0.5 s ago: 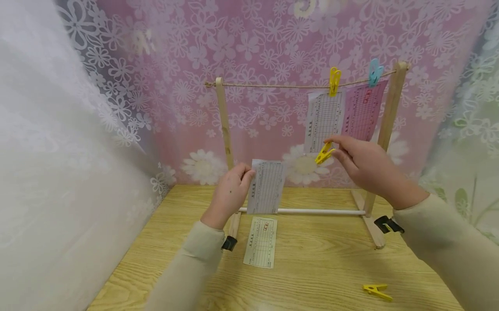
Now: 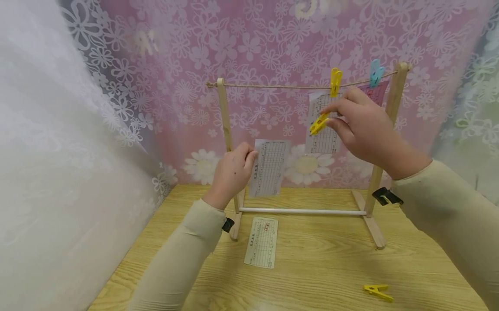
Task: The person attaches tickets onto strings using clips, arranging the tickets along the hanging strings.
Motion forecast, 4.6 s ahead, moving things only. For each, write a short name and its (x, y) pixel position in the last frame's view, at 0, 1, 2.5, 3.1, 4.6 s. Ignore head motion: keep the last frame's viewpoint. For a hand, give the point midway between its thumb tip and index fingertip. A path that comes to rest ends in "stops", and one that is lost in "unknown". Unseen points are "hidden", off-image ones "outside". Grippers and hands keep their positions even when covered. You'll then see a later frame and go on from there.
white paper ticket: (270, 168) (284, 135) (291, 132) stops
yellow plastic clip: (319, 124) (303, 83) (295, 86) stops
left hand: (261, 157) (274, 122) (281, 117) (276, 123) (269, 169)
right hand: (328, 118) (312, 73) (306, 79) (321, 92) (341, 154)

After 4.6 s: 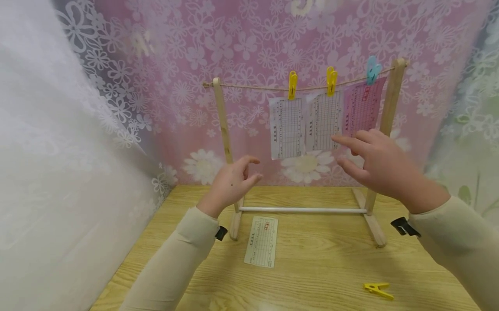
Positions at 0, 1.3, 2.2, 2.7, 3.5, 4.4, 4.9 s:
pale yellow paper ticket: (261, 242) (261, 242) (261, 242) (261, 242) (260, 236) (260, 229) (259, 220)
yellow plastic clip: (377, 289) (377, 289) (377, 289) (376, 285) (374, 276) (370, 264) (360, 250)
left hand: (267, 169) (260, 208) (265, 221) (263, 223) (260, 219) (257, 211) (252, 207)
right hand: (338, 153) (374, 236) unknown

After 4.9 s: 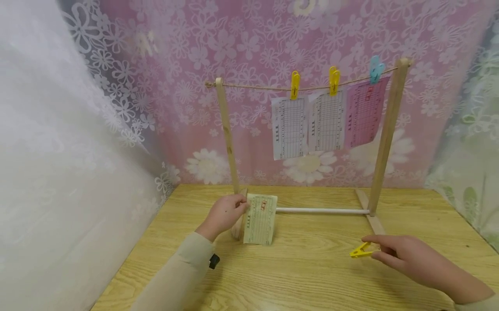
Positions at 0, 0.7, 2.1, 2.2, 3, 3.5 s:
pale yellow paper ticket: (260, 219) (258, 208) (245, 168) (245, 163) (245, 130) (245, 127)
yellow plastic clip: (362, 251) (354, 226) (306, 133) (302, 119) (267, 79) (253, 87)
left hand: (254, 207) (250, 195) (236, 153) (236, 149) (236, 113) (236, 109)
right hand: (369, 246) (363, 228) (316, 126) (313, 114) (278, 71) (262, 76)

